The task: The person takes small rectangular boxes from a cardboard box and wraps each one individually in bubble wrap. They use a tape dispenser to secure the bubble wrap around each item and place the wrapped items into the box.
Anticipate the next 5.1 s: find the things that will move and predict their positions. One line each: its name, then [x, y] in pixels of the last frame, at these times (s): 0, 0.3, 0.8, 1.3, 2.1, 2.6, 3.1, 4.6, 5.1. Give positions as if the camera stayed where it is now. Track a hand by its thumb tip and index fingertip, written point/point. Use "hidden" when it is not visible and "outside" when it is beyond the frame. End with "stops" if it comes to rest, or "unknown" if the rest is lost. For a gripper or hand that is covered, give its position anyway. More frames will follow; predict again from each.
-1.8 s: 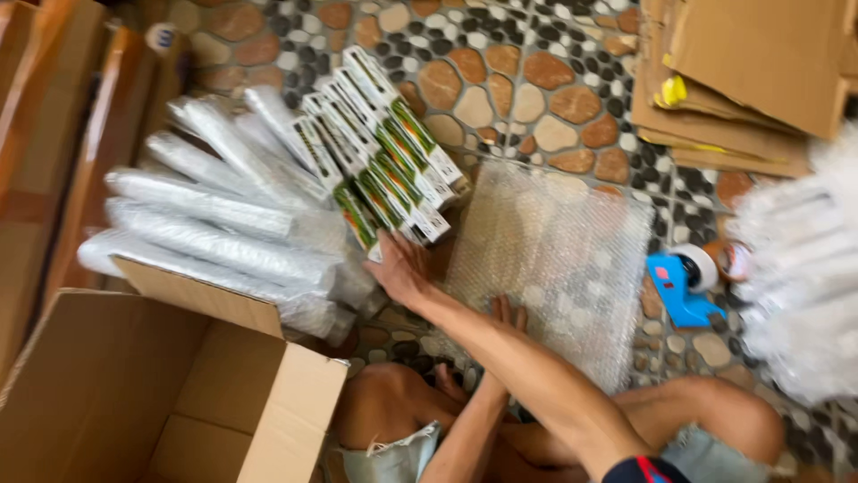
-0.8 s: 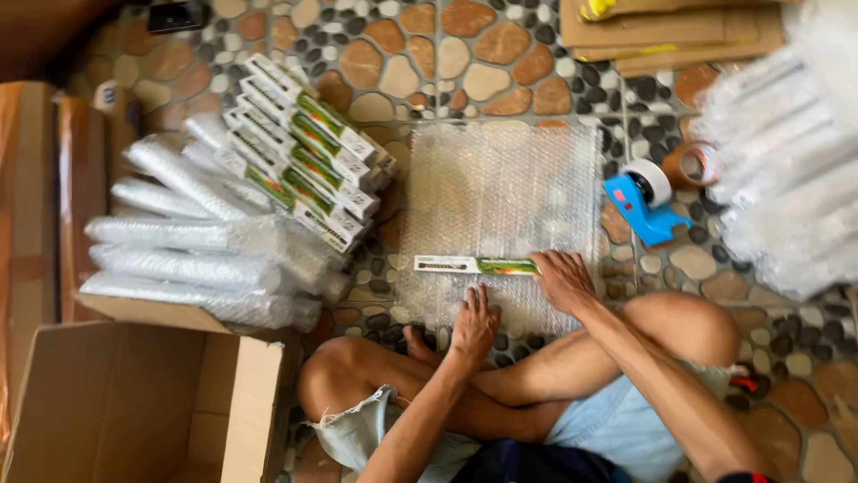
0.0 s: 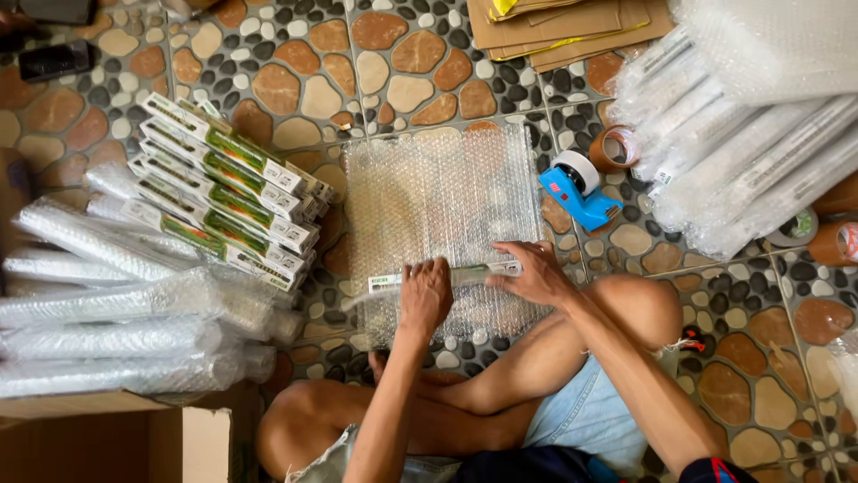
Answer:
slim white and green box: [449, 275] [452, 270] [447, 276] [445, 276] [431, 193] [427, 181] [456, 278] [445, 257] [433, 243]
clear bubble wrap sheet: [442, 221] [442, 210] [442, 213] [441, 218] [436, 178] [429, 179] [455, 279] [445, 257] [432, 243]
left hand: [439, 274]/[446, 269] [443, 247]/[443, 254] [458, 272]/[437, 259] [451, 286]/[419, 270] [442, 181]/[419, 165] [422, 179]/[426, 155] [471, 301]/[458, 277] [483, 258]/[465, 255] [468, 242]/[449, 238]
right hand: [486, 278]/[493, 244] [519, 250]/[517, 236] [497, 276]/[490, 261] [493, 280]/[516, 257] [440, 197]/[453, 177] [436, 192]/[450, 176] [601, 196]/[605, 183] [605, 204]/[606, 196] [617, 230]/[628, 231]

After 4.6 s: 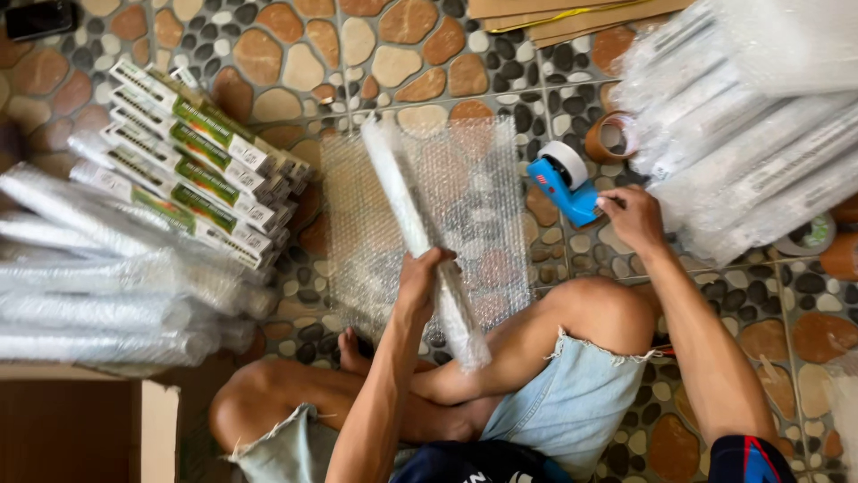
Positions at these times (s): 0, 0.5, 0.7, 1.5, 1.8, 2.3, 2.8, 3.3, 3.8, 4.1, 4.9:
slim white and green box: [425, 248] [412, 233] [406, 223] [229, 246] [26, 312] stops
clear bubble wrap sheet: [425, 248] [412, 233] [406, 223] [229, 246] [26, 312] stops
slim white and green box: hidden hidden hidden [98, 172] [150, 170] [299, 229] [415, 268] stops
clear bubble wrap sheet: [426, 228] [426, 228] [426, 228] [426, 228] [426, 228] [426, 228] [426, 228] [426, 228] [413, 211] [412, 203] [410, 199]
left hand: [454, 255]/[439, 250] [439, 238]/[421, 231] [440, 233]/[418, 233] [393, 270]/[392, 262] [388, 272]/[382, 260] [432, 302]/[427, 277] [435, 316]/[436, 307] [425, 314]/[430, 310] [421, 297]/[423, 290] [424, 275]/[416, 268] [353, 262]/[339, 251]
right hand: [598, 202]/[600, 193] [604, 232]/[617, 234] [514, 270]/[522, 261] [245, 342]/[255, 277] [206, 249]/[218, 224] [365, 253]/[360, 223] [479, 272]/[462, 251] [479, 275]/[464, 254] [451, 279]/[463, 248] [492, 271]/[491, 256] [497, 253]/[493, 246]

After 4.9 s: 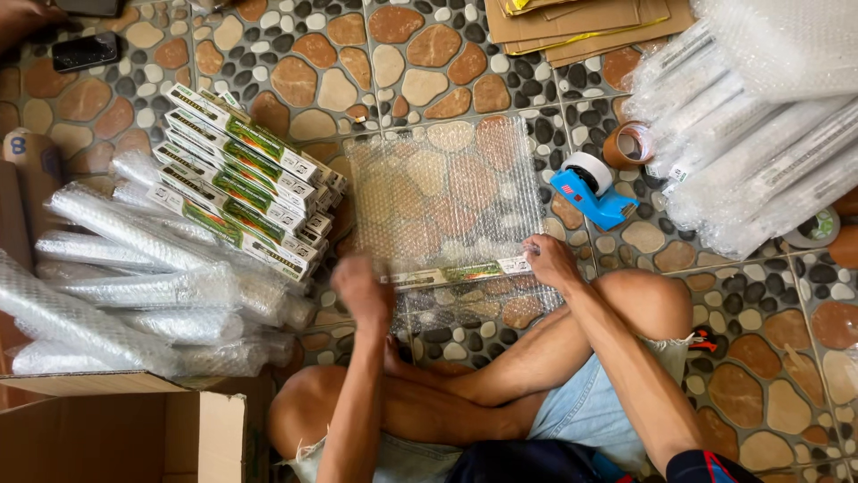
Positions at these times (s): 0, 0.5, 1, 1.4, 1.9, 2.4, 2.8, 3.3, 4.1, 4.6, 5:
slim white and green box: [453, 274] [454, 275] [453, 271] [446, 224] [436, 167] [473, 244] [497, 270] [520, 268] [553, 260] [504, 255] [483, 235]
clear bubble wrap sheet: [442, 204] [442, 209] [447, 209] [444, 191] [437, 167] [471, 247] [494, 272] [516, 270] [550, 261] [502, 255] [482, 235]
blue tape dispenser: [590, 193] [590, 193] [590, 193] [590, 193] [590, 193] [590, 193] [587, 197] [589, 198] [620, 190] [599, 198] [591, 197]
left hand: [390, 266]/[375, 256] [454, 287]/[433, 273] [456, 273]/[429, 267] [460, 248]/[440, 230] [453, 184]/[432, 150] [460, 265]/[455, 235] [521, 288]/[505, 274] [545, 292]/[510, 251] [567, 292]/[545, 247] [534, 263]/[512, 253] [513, 242]/[489, 233]
right hand: [526, 254]/[521, 248] [508, 276]/[503, 253] [504, 272]/[501, 250] [446, 212]/[457, 191] [454, 184]/[450, 143] [575, 199]/[574, 174] [617, 215]/[617, 210] [632, 229]/[635, 230] [576, 234]/[587, 233] [637, 208]/[632, 198] [639, 220]/[637, 213]

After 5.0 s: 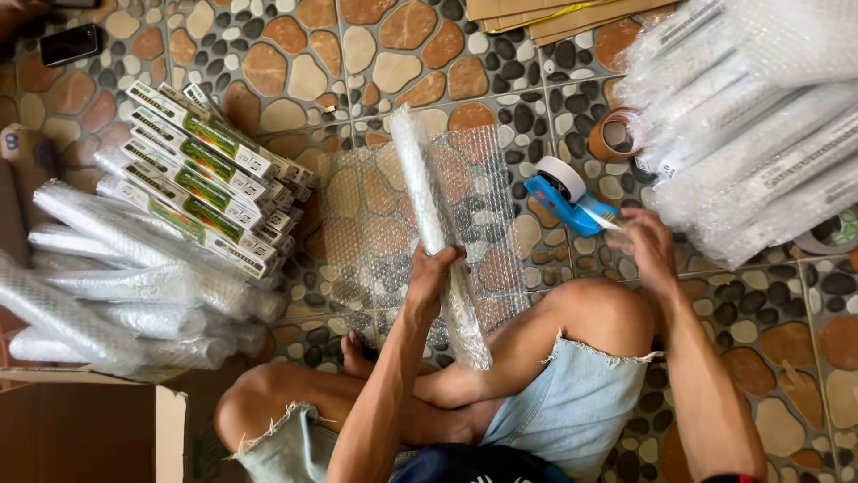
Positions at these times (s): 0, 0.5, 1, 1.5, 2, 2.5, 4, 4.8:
slim white and green box: [440, 239] [439, 216] [388, 237] [92, 316] stops
clear bubble wrap sheet: [440, 239] [439, 216] [388, 237] [92, 316] stops
slim white and green box: hidden hidden hidden [187, 169] [187, 169] [187, 169] [412, 275] [411, 277]
left hand: [464, 250]/[446, 237] [462, 242]/[447, 227] [384, 267]/[385, 244] [419, 313]/[414, 286] [440, 292]/[441, 274] [430, 299]/[430, 278] [435, 325]/[441, 315] [425, 326]/[435, 323]
right hand: [615, 225]/[616, 216] [499, 288]/[507, 280] [402, 324]/[409, 305] [167, 304]/[193, 263] [147, 448]/[101, 451] [154, 466]/[117, 466] [460, 275]/[452, 257] [466, 280]/[463, 261]

